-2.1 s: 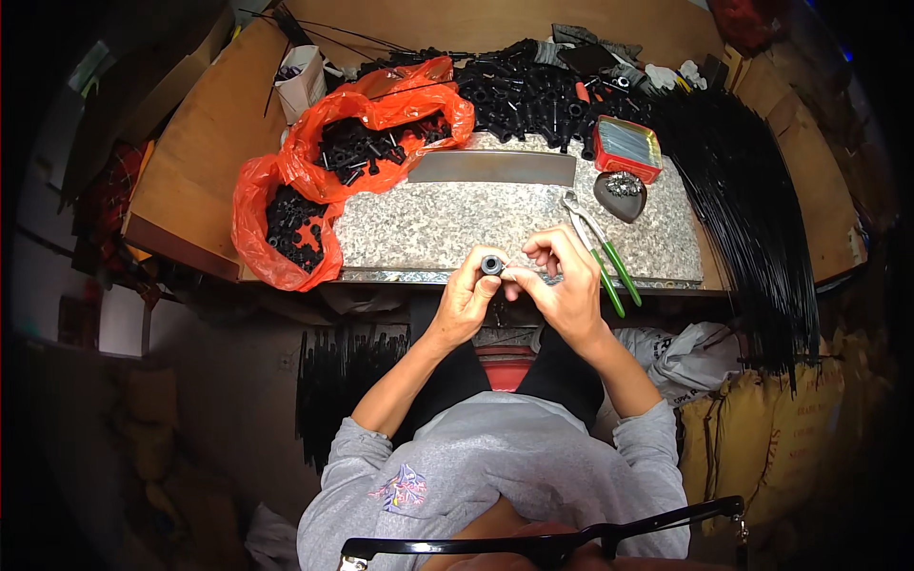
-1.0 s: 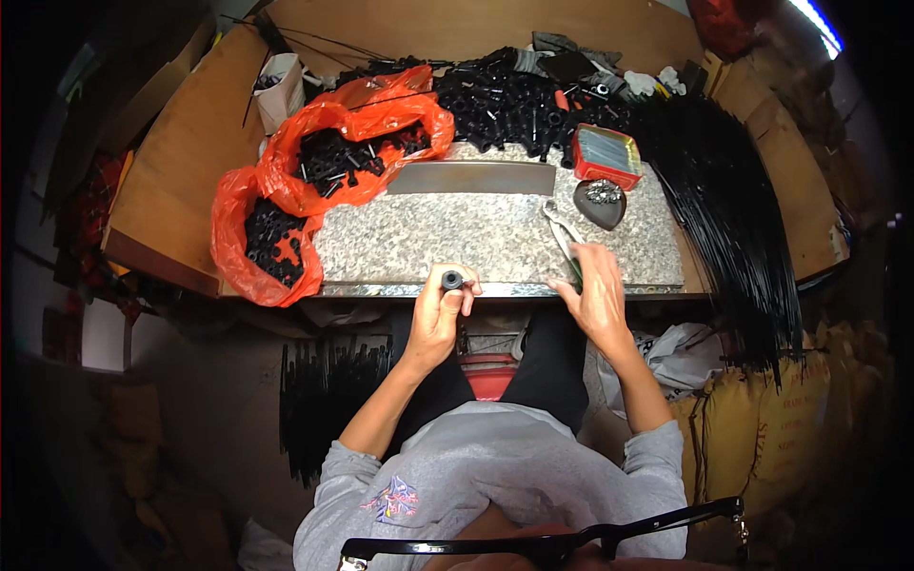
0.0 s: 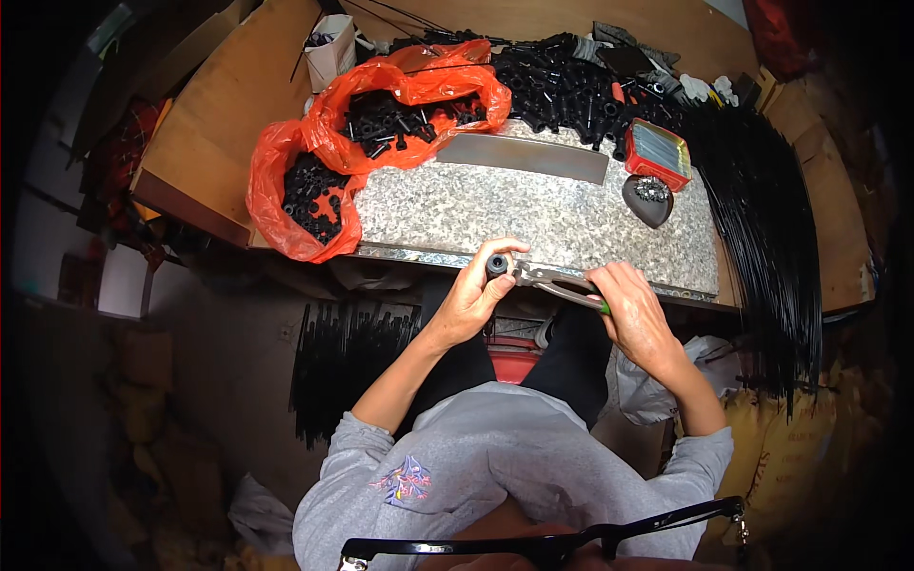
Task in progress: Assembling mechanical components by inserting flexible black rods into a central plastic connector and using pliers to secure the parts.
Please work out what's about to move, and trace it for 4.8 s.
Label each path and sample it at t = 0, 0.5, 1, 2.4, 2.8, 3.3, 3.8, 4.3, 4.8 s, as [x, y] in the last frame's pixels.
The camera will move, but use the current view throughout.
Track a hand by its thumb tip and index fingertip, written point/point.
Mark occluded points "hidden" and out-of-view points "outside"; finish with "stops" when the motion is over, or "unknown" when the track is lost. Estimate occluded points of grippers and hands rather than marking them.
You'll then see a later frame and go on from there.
black rod assembly with round plastic connector: [497, 266] [490, 273] [487, 274] [504, 281] [509, 270] [511, 266] [532, 262] [514, 269] [517, 273]
green-handled pliers: [571, 288] [567, 335] [557, 334] [558, 306] [652, 208] [650, 166] [616, 224] [575, 256] [589, 244]
left hand: [517, 277]/[521, 246] [483, 273]/[511, 273] [481, 273]/[514, 275] [500, 277]/[522, 271] [508, 272]/[528, 253] [516, 270]/[529, 245] [554, 275]/[556, 248] [537, 282]/[541, 249] [524, 280]/[546, 248]
right hand: [599, 303]/[592, 281] [580, 378]/[579, 354] [566, 370]/[573, 361] [564, 314]/[581, 312] [637, 229]/[652, 224] [657, 186]/[667, 178] [579, 265]/[589, 256] [539, 286]/[550, 271] [538, 287]/[550, 274]

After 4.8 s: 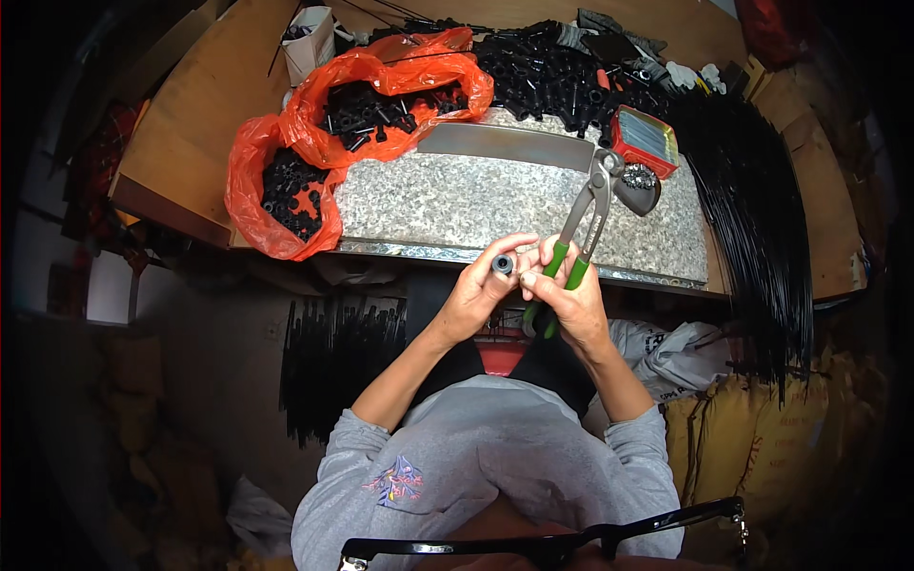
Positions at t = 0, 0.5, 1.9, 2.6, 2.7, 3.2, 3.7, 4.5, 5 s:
black rod assembly with round plastic connector: [503, 266] [495, 265] [468, 257] [466, 259] [466, 260] [470, 271] [442, 267] [360, 312] hidden
green-handled pliers: [577, 236] [569, 235] [551, 276] [548, 277] [543, 286] [557, 310] [524, 310] [596, 224] [598, 228]
left hand: [510, 273]/[532, 240] [487, 263]/[522, 238] [458, 254]/[497, 245] [459, 258]/[493, 251] [458, 260]/[491, 254] [501, 288]/[488, 267] [465, 273]/[465, 251] [367, 313]/[361, 305] [218, 313]/[223, 303]
right hand: [525, 279]/[536, 266] [516, 270]/[527, 258] [575, 282]/[588, 268] [569, 281]/[588, 273] [566, 300]/[582, 287] [553, 333]/[568, 343] [516, 336]/[520, 339] [636, 251]/[641, 225] [715, 231]/[720, 215]

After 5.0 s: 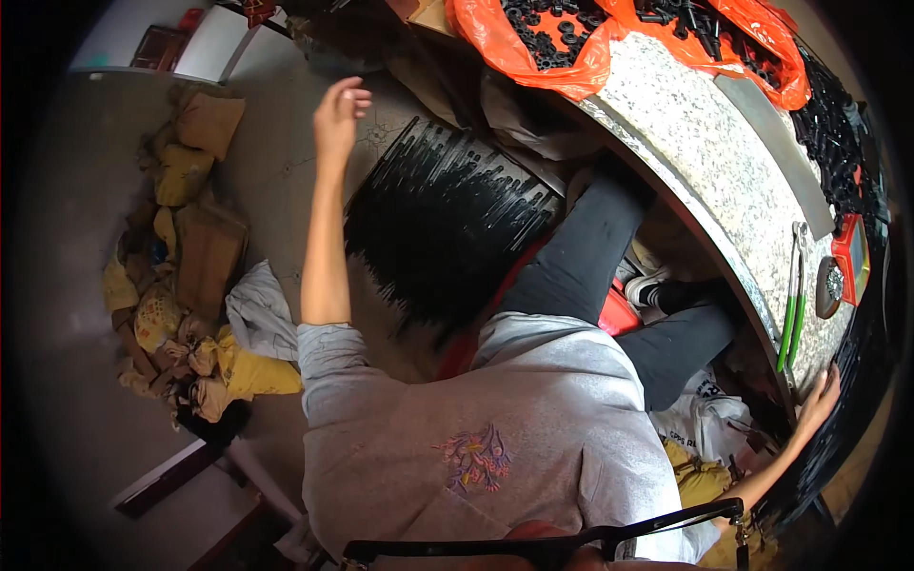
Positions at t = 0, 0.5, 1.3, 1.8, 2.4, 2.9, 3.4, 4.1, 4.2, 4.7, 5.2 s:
bunch of thin black rods: hidden hidden [848, 375] [852, 385] hidden hidden [881, 330] [843, 236] [850, 229] [838, 231] [849, 244]
left hand: [349, 90]/[360, 81] [713, 192]/[733, 200] [741, 223]/[748, 227] [740, 225]/[749, 230] [738, 220]/[747, 225] [829, 212]/[820, 219] [847, 392]/[837, 391] [860, 244]/[854, 262] [863, 237]/[859, 245] [855, 230]/[854, 235] [859, 283]/[857, 265]
right hand: [825, 373]/[835, 365] [814, 380]/[828, 385] [837, 379]/[836, 387] [853, 386]/[847, 391] unknown

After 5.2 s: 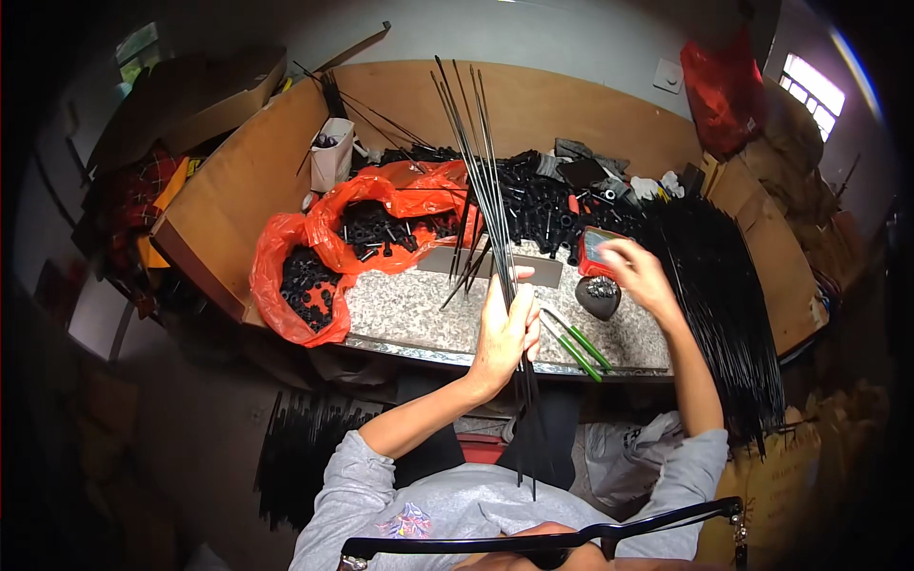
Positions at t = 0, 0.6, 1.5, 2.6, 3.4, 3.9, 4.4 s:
bunch of thin black rods: [507, 278] [522, 275] [562, 292] [517, 318] [513, 320] [510, 316] [511, 311]
left hand: [529, 286]/[535, 276] [477, 219]/[461, 197] [547, 225]/[601, 261] [526, 364]/[547, 339] [519, 387]/[531, 336] [514, 392]/[526, 339] [515, 385]/[527, 328]
right hand: [606, 256]/[603, 253] [541, 321]/[530, 329] [562, 313]/[526, 322] [534, 368]/[534, 340] [535, 309]/[536, 291] [623, 265]/[626, 261] [626, 257]/[629, 257]

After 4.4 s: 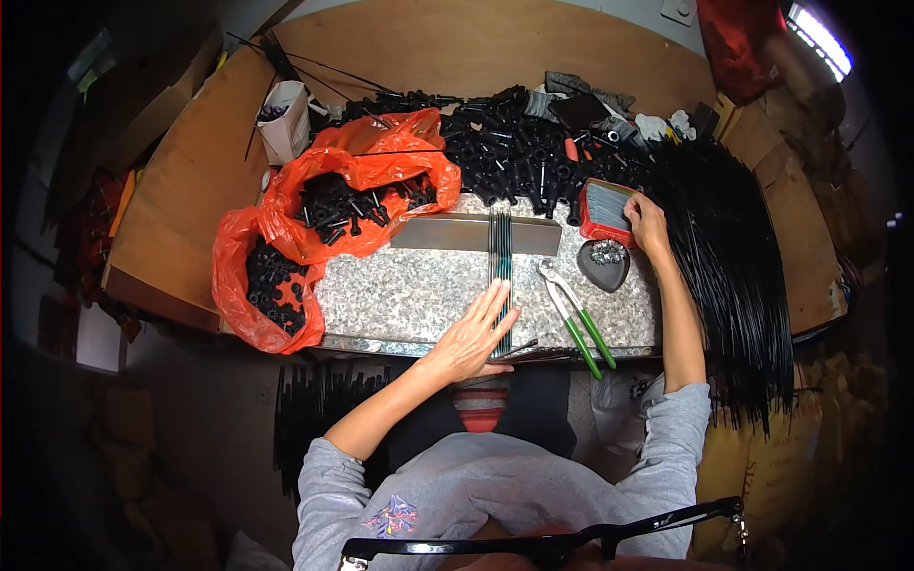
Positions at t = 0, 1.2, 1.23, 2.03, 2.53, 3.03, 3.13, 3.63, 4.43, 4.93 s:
thin black hinged rod: hidden hidden hidden [520, 260] [546, 252] outside outside [365, 264] stops
right hand: [630, 209]/[633, 209] [546, 235]/[543, 231] [538, 240]/[536, 236] [517, 249]/[524, 253] [556, 204]/[558, 206] outside outside [585, 147]/[582, 140] [693, 262]/[694, 268] [696, 285]/[695, 288]

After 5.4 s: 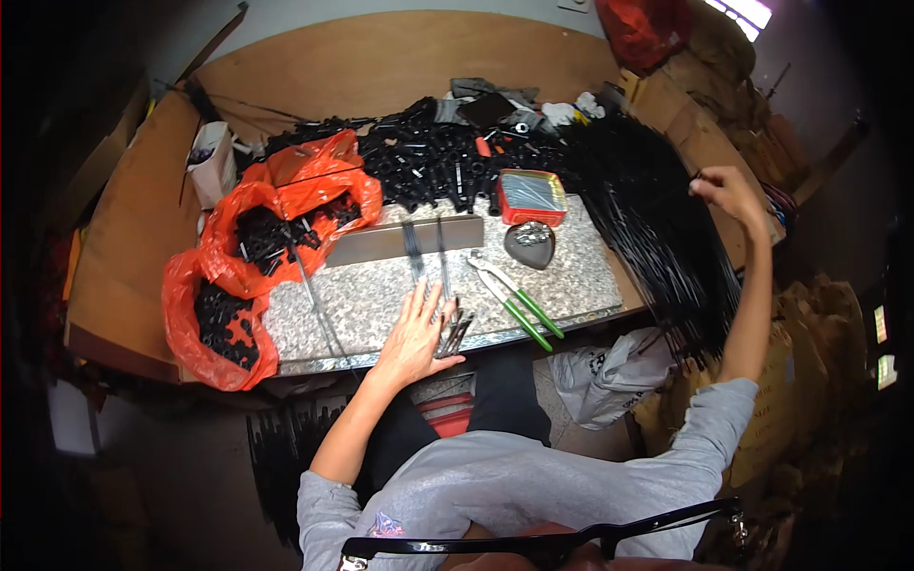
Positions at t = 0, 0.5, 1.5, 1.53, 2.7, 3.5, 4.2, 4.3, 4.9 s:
bunch of thin black rods: [421, 285] [424, 287] [431, 289] [429, 288] [445, 287] [442, 285] [443, 281] [439, 284] [434, 284]
thin black hinged rod: [308, 283] [308, 283] [308, 283] [308, 283] [258, 61] [249, 74] stops
thin black hinged rod: [688, 178] [533, 112] [445, 302] [442, 301] hidden hidden hidden hidden hidden
short thin black rod: [320, 176] [320, 176] [320, 176] [320, 176] hidden [320, 146] [264, 119] stops
right hand: [692, 190]/[696, 193] [543, 139]/[528, 136] [476, 336]/[466, 325] [474, 330]/[467, 322] [225, 62]/[241, 45] [339, 140]/[338, 134] [290, 74]/[287, 55] [303, 82]/[292, 62] [531, 235]/[528, 227]

